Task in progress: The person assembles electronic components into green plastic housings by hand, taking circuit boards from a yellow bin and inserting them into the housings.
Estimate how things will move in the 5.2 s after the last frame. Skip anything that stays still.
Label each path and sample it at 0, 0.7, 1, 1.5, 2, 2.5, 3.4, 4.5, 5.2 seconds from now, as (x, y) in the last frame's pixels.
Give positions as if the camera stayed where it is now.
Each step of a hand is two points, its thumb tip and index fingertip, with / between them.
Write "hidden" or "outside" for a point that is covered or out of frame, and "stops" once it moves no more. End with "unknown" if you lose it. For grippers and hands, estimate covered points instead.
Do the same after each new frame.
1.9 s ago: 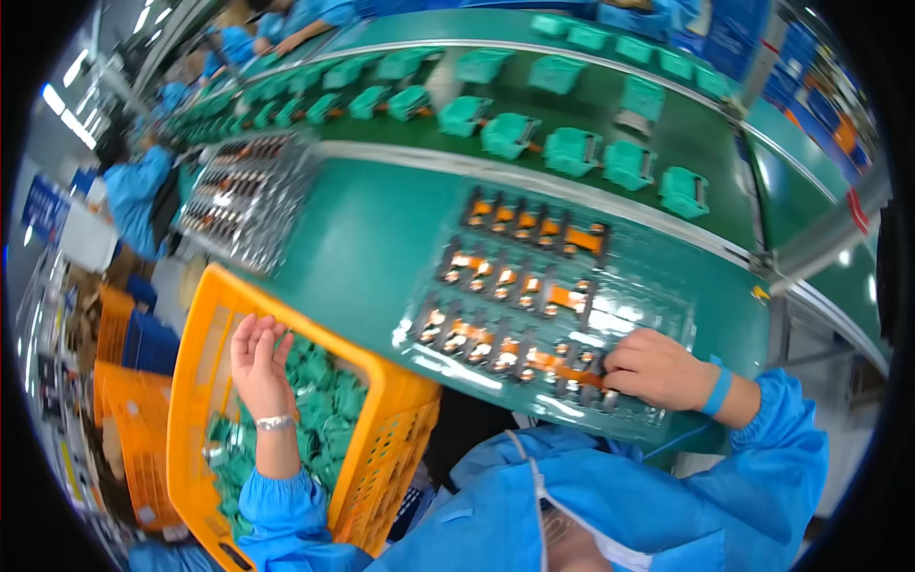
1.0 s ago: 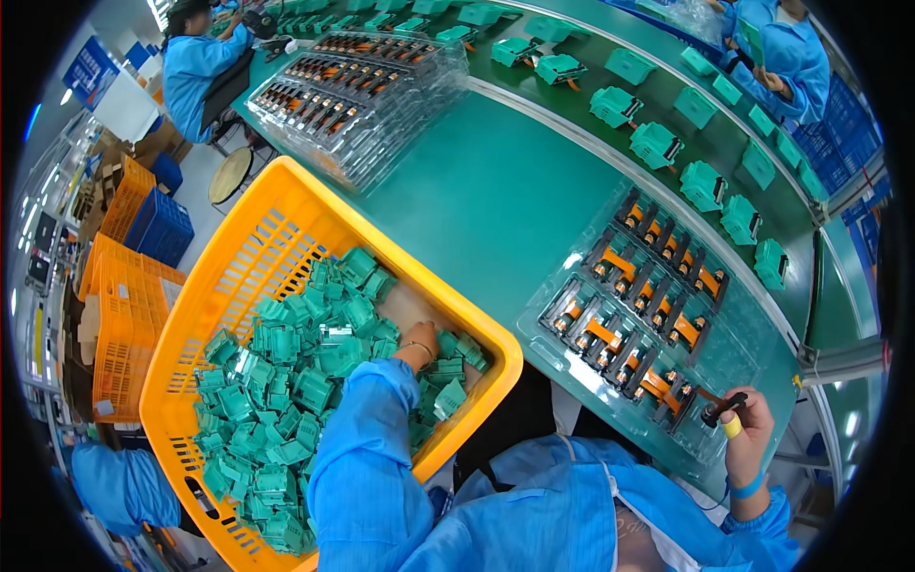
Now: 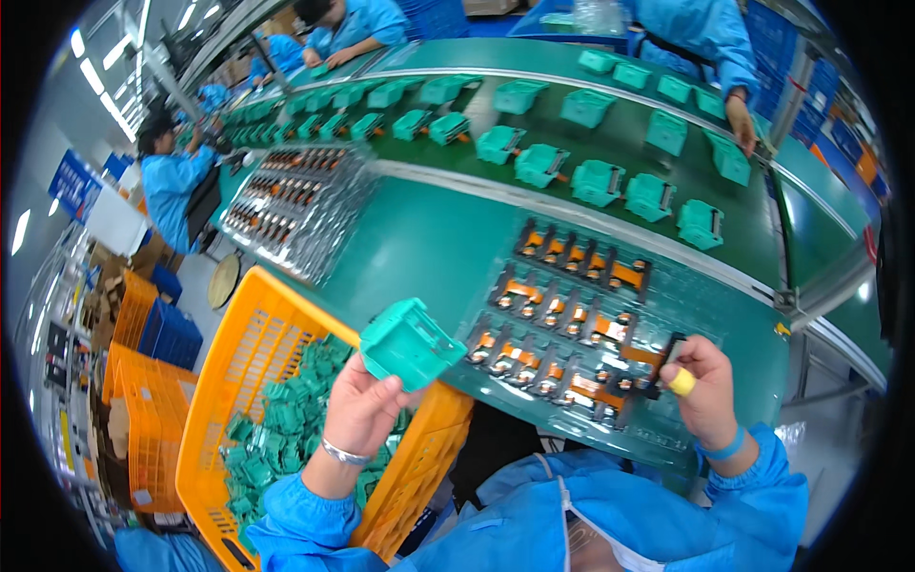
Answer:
green plastic housing: (410, 345) (561, 360) (569, 369) (579, 377) (596, 392) (690, 355) (721, 234) (696, 222) (696, 222)
black component with orange ribbon: (663, 366) (612, 355) (611, 357) (611, 367) (626, 385) (703, 354) (734, 237) (707, 219) (707, 219)
black component with orange ribbon: (620, 402) (620, 402) (620, 402) (620, 402) (620, 402) (620, 402) (620, 402) (690, 361) (690, 358)
left hand: (393, 381)/(395, 340) (560, 402)/(546, 378) (566, 407)/(550, 387) (574, 420)/(558, 400) (586, 437)/(574, 414) (558, 412)/(561, 365) (340, 391)/(335, 382) (460, 401)/(448, 388) (337, 394)/(333, 393)
right hand: (662, 373)/(672, 358) (612, 368)/(620, 356) (612, 364)/(613, 355) (611, 380)/(611, 361) (623, 396)/(633, 384) (704, 373)/(709, 363) (728, 239)/(731, 242) (692, 363)/(700, 355) (696, 356)/(694, 348)

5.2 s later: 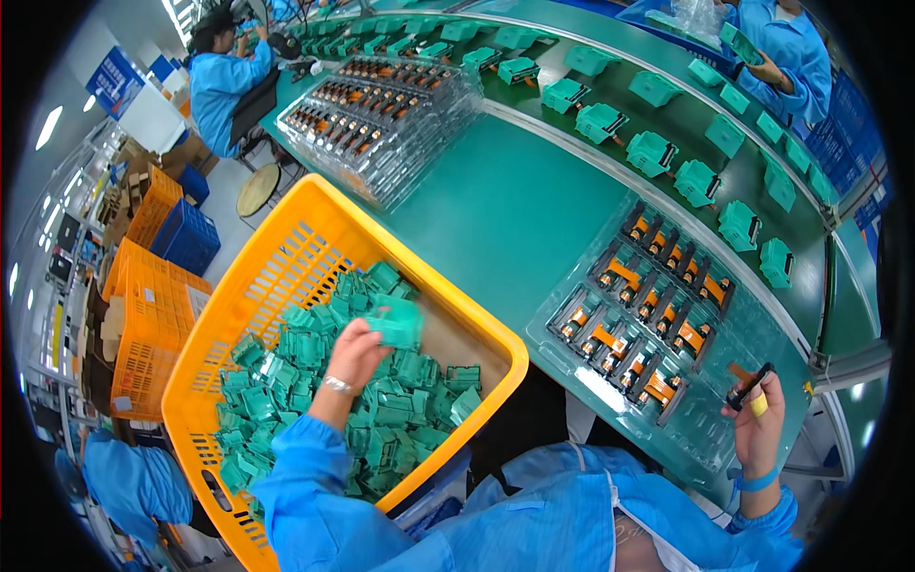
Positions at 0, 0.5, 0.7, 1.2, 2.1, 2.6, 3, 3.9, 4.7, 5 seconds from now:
green plastic housing: (395, 322) (575, 345) (650, 358) (663, 371) (686, 386) (776, 358) (787, 281) (776, 262) stops
black component with orange ribbon: (749, 386) (743, 371) (747, 367) (714, 364) (707, 381) (787, 362) (797, 289) (788, 267) stops
black component with orange ribbon: (722, 293) (722, 293) (722, 293) (722, 293) (722, 293) (722, 293) (722, 293) (760, 290) (752, 346) (752, 345)
left hand: (375, 335)/(370, 332) (534, 301)/(583, 306) (642, 376)/(645, 332) (660, 393)/(648, 346) (674, 406)/(670, 354) (623, 350)/(620, 300) (386, 293)/(374, 271) (401, 326)/(394, 310) (362, 270)/(355, 275) (335, 290)/(329, 277)
right hand: (756, 386)/(754, 378) (747, 378)/(744, 368) (744, 378)/(748, 360) (708, 381)/(713, 370) (695, 398)/(702, 384) (777, 385)/(783, 376) (796, 286)/(800, 289) (766, 292)/(766, 271) (761, 343)/(762, 326) (764, 343)/(762, 328)

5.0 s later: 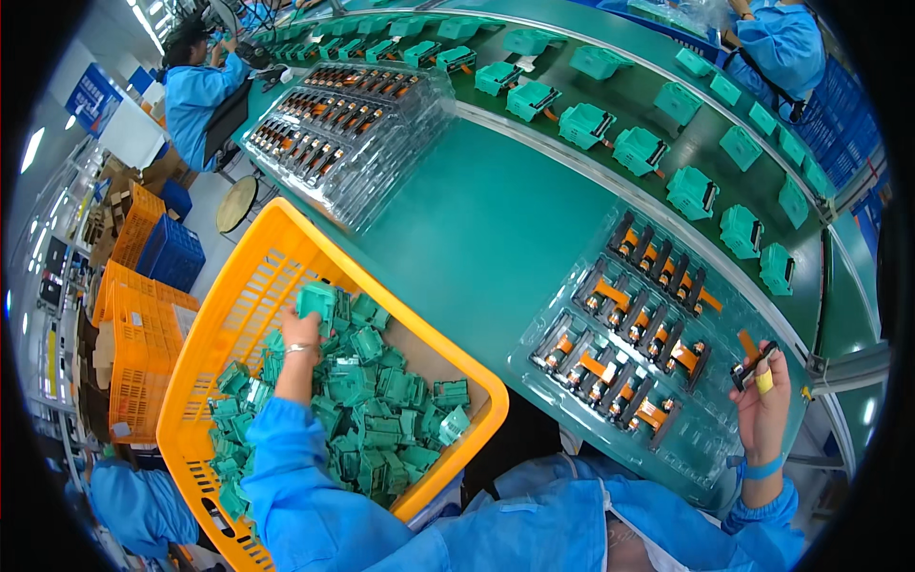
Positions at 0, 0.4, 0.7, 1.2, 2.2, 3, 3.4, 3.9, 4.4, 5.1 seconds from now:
green plastic housing: (317, 305) (483, 365) (630, 371) (676, 390) (689, 425) (803, 294) (777, 284) (792, 289) stops
black component with orange ribbon: (753, 363) (736, 374) (746, 406) (734, 399) (716, 420) (820, 309) (796, 294) (805, 294) stops
green plastic housing: hidden hidden hidden hidden hidden hidden hidden hidden (384, 318) (367, 332)
black component with orange ribbon: (695, 365) (695, 365) (695, 365) (695, 365) (695, 365) (695, 365) (695, 365) (705, 377) (757, 388) (755, 410)
left hand: (311, 313)/(305, 300) (469, 373)/(487, 343) (613, 393)/(607, 362) (658, 436)/(661, 394) (663, 468)/(667, 446) (567, 395)/(564, 350) (395, 366)/(379, 343) (342, 367)/(334, 353) (401, 336)/(390, 317) (352, 344)/(349, 332)
right hand: (766, 361)/(764, 343) (741, 376)/(738, 350) (736, 416)/(746, 392) (717, 415)/(728, 396) (700, 427)/(705, 414) (810, 309)/(814, 309) (789, 290)/(790, 294) (718, 399)/(709, 394) (764, 387)/(759, 380) (762, 407)/(760, 398)

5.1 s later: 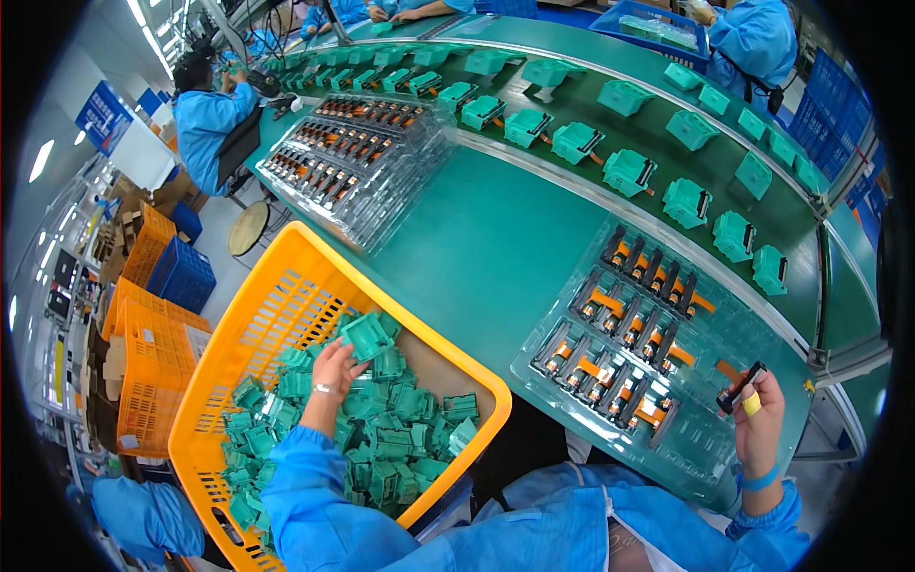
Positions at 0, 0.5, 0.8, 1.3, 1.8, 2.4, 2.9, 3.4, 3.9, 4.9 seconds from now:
green plastic housing: (367, 336) (490, 398) (626, 400) (683, 400) (696, 413) (722, 419) (793, 294) stops
black component with orange ribbon: (741, 388) (728, 402) (747, 407) (723, 402) (706, 401) (727, 412) (802, 299) (800, 294) stops
black component with orange ribbon: (663, 346) (663, 346) (663, 346) (663, 346) (663, 346) (663, 346) (663, 346) (663, 346) (678, 363) (739, 385)
left hand: (353, 348)/(351, 339) (462, 429)/(441, 410) (558, 420)/(569, 414) (636, 427)/(627, 397) (649, 441)/(645, 411) (669, 453)/(673, 412) (648, 399)/(642, 362) (622, 364)/(616, 332) (351, 371)/(337, 356) (490, 422)/(492, 397)
right hand: (748, 384)/(746, 376) (728, 407)/(738, 396) (741, 419)/(753, 402) (715, 414)/(721, 404) (697, 408)/(698, 395) (709, 417)/(716, 407) (798, 296)/(800, 298) (802, 287)/(810, 284) (683, 380)/(684, 358) (739, 383)/(752, 384)

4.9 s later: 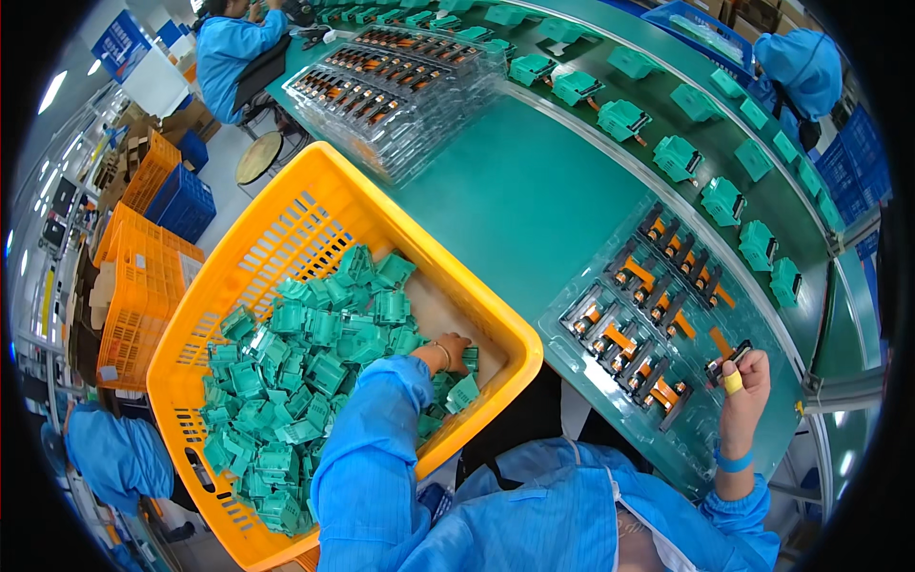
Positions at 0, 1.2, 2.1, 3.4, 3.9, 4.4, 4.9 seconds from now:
green plastic housing: (466, 357) (631, 389) (657, 352) (675, 386) (748, 391) (793, 290) (789, 285)
black component with orange ribbon: (729, 362) (715, 401) (723, 367) (699, 388) (769, 390) (803, 302) (799, 293)
left hand: (465, 371)/(471, 345) (631, 386)/(655, 377) (643, 384)/(631, 348) (658, 429)/(655, 393) (659, 412)/(671, 350) (640, 364)/(640, 317) (559, 296)/(540, 258)
right hand: (729, 363)/(741, 368) (704, 399)/(700, 400) (708, 382)/(722, 370) (686, 396)/(691, 388) (756, 404)/(765, 396) (800, 300)/(803, 306) (797, 282)/(803, 278)

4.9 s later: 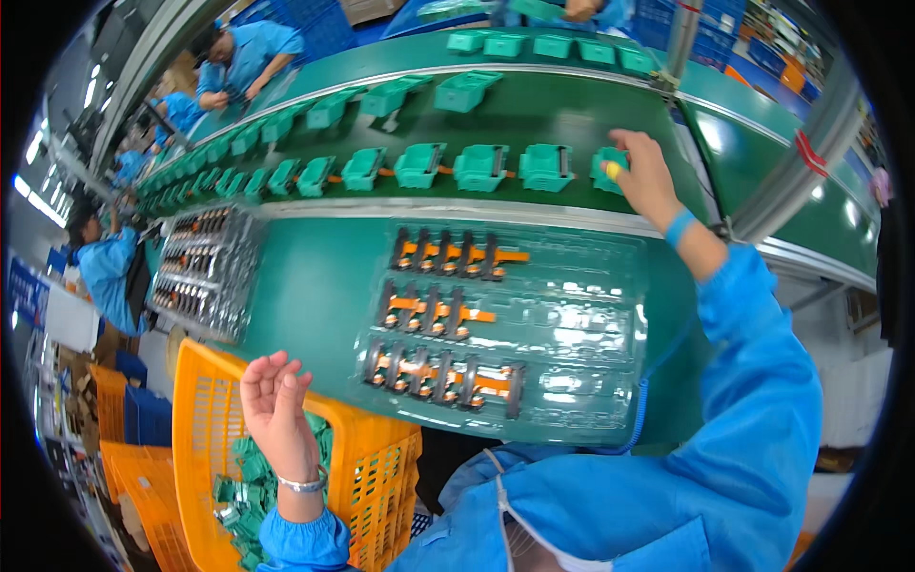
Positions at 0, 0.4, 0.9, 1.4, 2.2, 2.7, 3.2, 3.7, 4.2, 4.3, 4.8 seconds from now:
green plastic housing: (608, 169) (589, 172) stops
green plastic housing: hidden hidden hidden hidden (435, 343) (477, 347) (479, 364) (507, 353) (666, 177) (653, 178) (622, 178)
black component with orange ribbon: (513, 390) (526, 381) (571, 300) (570, 315) (556, 327) (513, 322) (500, 342) (530, 336) (684, 181) (669, 179) (641, 175)
left hand: (287, 376)/(266, 357) (235, 447)/(226, 441) (307, 442)/(311, 431) (308, 466)/(306, 451) (418, 367)/(402, 353) (475, 369)/(442, 355) (468, 386)/(440, 367) (495, 374)/(466, 351) (421, 392)/(399, 359) (386, 402)/(366, 377) (280, 470)/(266, 462)
right hand: (612, 158)/(617, 148) (533, 380)/(515, 377) (567, 308)/(565, 305) (570, 317)/(563, 316) (556, 342)/(560, 325) (523, 344)/(533, 329) (513, 355)/(520, 342) (536, 353)/(545, 336) (677, 185)/(686, 184) (669, 180)/(677, 181) (639, 172)/(648, 182)

